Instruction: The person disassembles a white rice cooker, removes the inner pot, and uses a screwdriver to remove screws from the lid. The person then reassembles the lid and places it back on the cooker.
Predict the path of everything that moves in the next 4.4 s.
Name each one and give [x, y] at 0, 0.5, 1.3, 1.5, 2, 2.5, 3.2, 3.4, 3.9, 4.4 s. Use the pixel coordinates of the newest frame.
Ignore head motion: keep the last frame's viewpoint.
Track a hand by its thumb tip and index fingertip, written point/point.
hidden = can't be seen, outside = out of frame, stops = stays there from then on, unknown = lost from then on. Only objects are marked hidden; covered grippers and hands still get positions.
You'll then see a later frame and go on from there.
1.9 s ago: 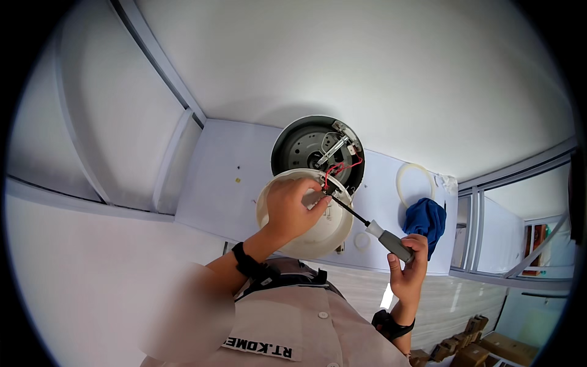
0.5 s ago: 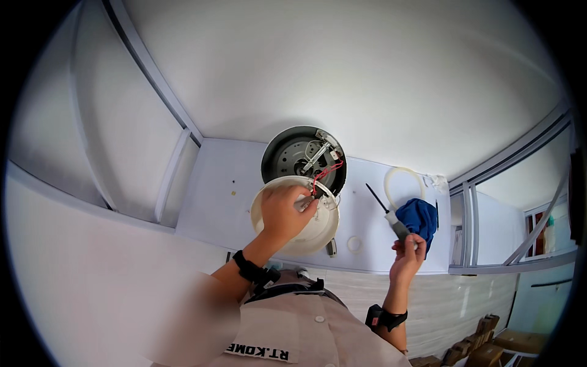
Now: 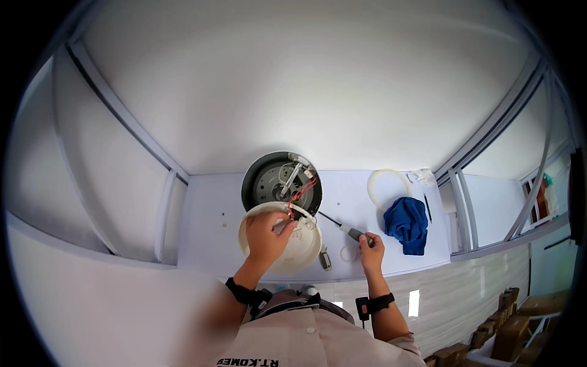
white vented base cover: [281, 239] [277, 240] [277, 239] [272, 241] [269, 227] [276, 197] [278, 174] [277, 174] [292, 191] [291, 192]
left hand: [294, 225]/[285, 221] [292, 227]/[283, 223] [295, 229]/[287, 218] [290, 236]/[283, 218] [212, 229]/[192, 199] [255, 203]/[240, 181] [258, 186]/[242, 182] [259, 191]/[249, 188] [285, 232]/[284, 233] [246, 207]/[238, 197]
right hand: [360, 236]/[364, 234] [351, 231]/[359, 224] [312, 234]/[314, 216] [310, 232]/[311, 216] [303, 223]/[300, 211] [297, 210]/[285, 218] [327, 191]/[302, 205] [307, 197]/[305, 191] [325, 186]/[330, 171] [319, 182]/[326, 166]

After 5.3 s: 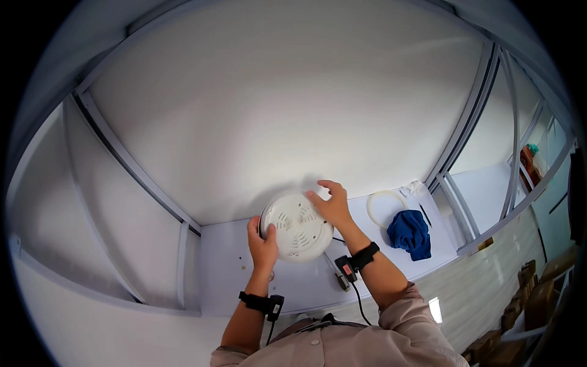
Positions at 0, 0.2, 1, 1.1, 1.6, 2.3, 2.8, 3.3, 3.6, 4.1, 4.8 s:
white vented base cover: [297, 226] [298, 229] [282, 228] [276, 230] [290, 228] [294, 231] [294, 227] [294, 229] [293, 230] [292, 235] [298, 234]
white rice cooker body: [264, 218] [264, 218] [317, 212] [315, 214] [311, 212] [301, 216] [300, 213] [300, 214] [301, 216] [302, 222] [310, 219]
left hand: [270, 225]/[257, 216] [266, 228]/[256, 216] [253, 222]/[249, 217] [249, 224]/[246, 218] [259, 234]/[246, 223] [270, 231]/[257, 214] [270, 231]/[257, 214] [265, 230]/[256, 213] [263, 230]/[257, 213] [264, 228]/[260, 211] [272, 227]/[266, 208]
right hand: [312, 193]/[321, 185] [326, 216]/[335, 210] [297, 247]/[320, 219] [293, 250]/[317, 220] [313, 220]/[325, 204] [314, 213]/[319, 203] [316, 211]/[321, 202] [302, 212]/[304, 184] [302, 221]/[303, 195] [302, 225]/[310, 206] [314, 219]/[324, 206]

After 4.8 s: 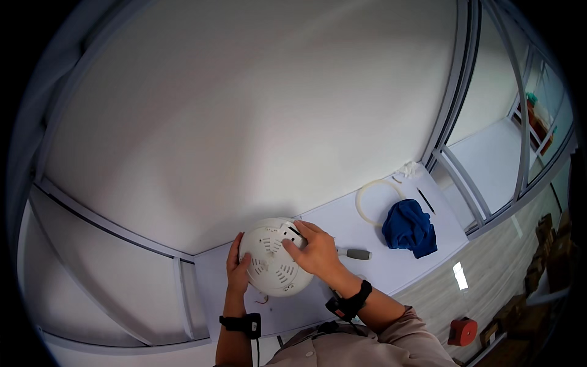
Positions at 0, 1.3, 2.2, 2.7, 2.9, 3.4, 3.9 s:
white vented base cover: [276, 258] [284, 258] [285, 258] [275, 265] [272, 276] [283, 301] [289, 306]
white rice cooker body: [278, 248] [284, 252] [284, 254] [276, 259] [276, 252] [277, 268] [277, 278]
left hand: [249, 253]/[241, 234] [266, 247]/[250, 230] [267, 247]/[251, 235] [254, 260]/[240, 248] [253, 277]/[235, 261] [247, 296]/[240, 281] [255, 295]/[255, 280]
right hand: [286, 242]/[296, 224] [294, 232]/[297, 218] [290, 226]/[306, 220] [289, 275]/[308, 239] [289, 292]/[310, 244] [301, 309]/[306, 261] [310, 305]/[292, 274]

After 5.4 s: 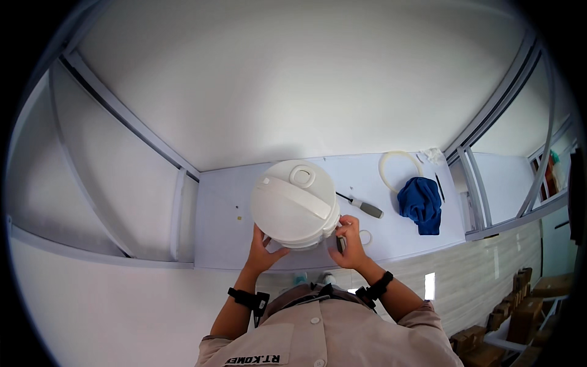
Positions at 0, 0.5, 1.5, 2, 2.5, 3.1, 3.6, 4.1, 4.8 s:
left hand: [287, 251]/[265, 215] [247, 207]/[237, 194] [280, 198]/[251, 186] [265, 189]/[247, 180] [259, 210]/[238, 206] [273, 215]/[262, 207] [261, 232]/[287, 237] [276, 237]/[300, 241] [271, 233]/[293, 231]
right hand: [330, 245]/[337, 231] [319, 177]/[319, 172] [323, 179]/[319, 173] [334, 188]/[324, 194] [332, 206]/[320, 215] [292, 204]/[302, 175] [293, 208]/[302, 179] [276, 220]/[271, 192] [269, 220]/[267, 200]

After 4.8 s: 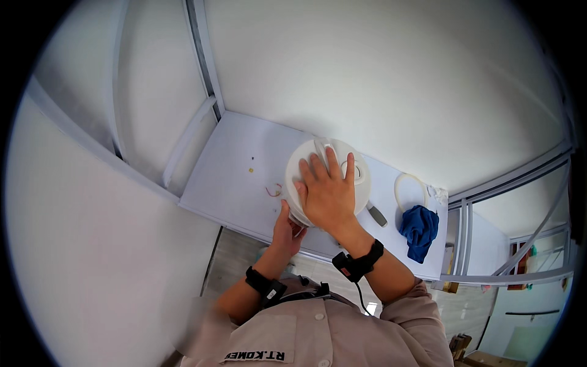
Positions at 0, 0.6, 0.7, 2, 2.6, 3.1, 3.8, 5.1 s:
white hinged rice cooker lid: [327, 179] [326, 180] [326, 180] [326, 180] [329, 186] [332, 184] [334, 183] [405, 201]
left hand: [281, 199]/[299, 206] [275, 208]/[267, 207] [273, 210]/[266, 206] [264, 185]/[265, 186] [279, 174]/[284, 175] [274, 183]/[281, 183] [277, 184]/[283, 186] [285, 195]/[287, 191]
right hand: [301, 182]/[305, 162] [340, 187]/[342, 181] [347, 192]/[349, 187] [343, 201]/[355, 188] [336, 199]/[341, 172] [322, 177]/[331, 162] [313, 162]/[321, 161] [441, 203]/[428, 187]

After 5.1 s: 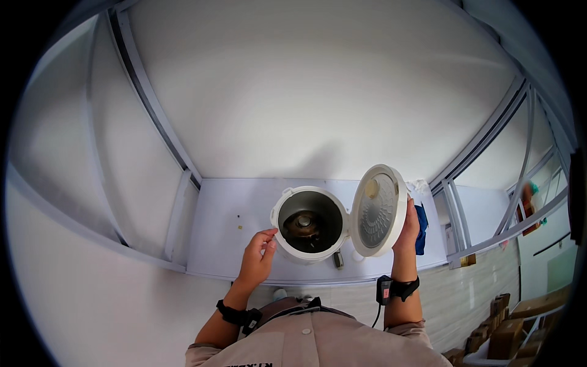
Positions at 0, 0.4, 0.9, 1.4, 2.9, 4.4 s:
white hinged rice cooker lid: [378, 211] [376, 209] [377, 210] [377, 210] [376, 207] [362, 201]
left hand: [273, 241]/[274, 238] [310, 241]/[307, 236] [316, 239]/[307, 240] [319, 235]/[310, 235] [384, 216]/[382, 219] [347, 252]/[356, 243]
right hand: [411, 199]/[396, 190] [405, 201]/[391, 189] [406, 212]/[397, 194] [405, 214]/[397, 196] [394, 208]/[392, 190] [369, 185]/[365, 169]

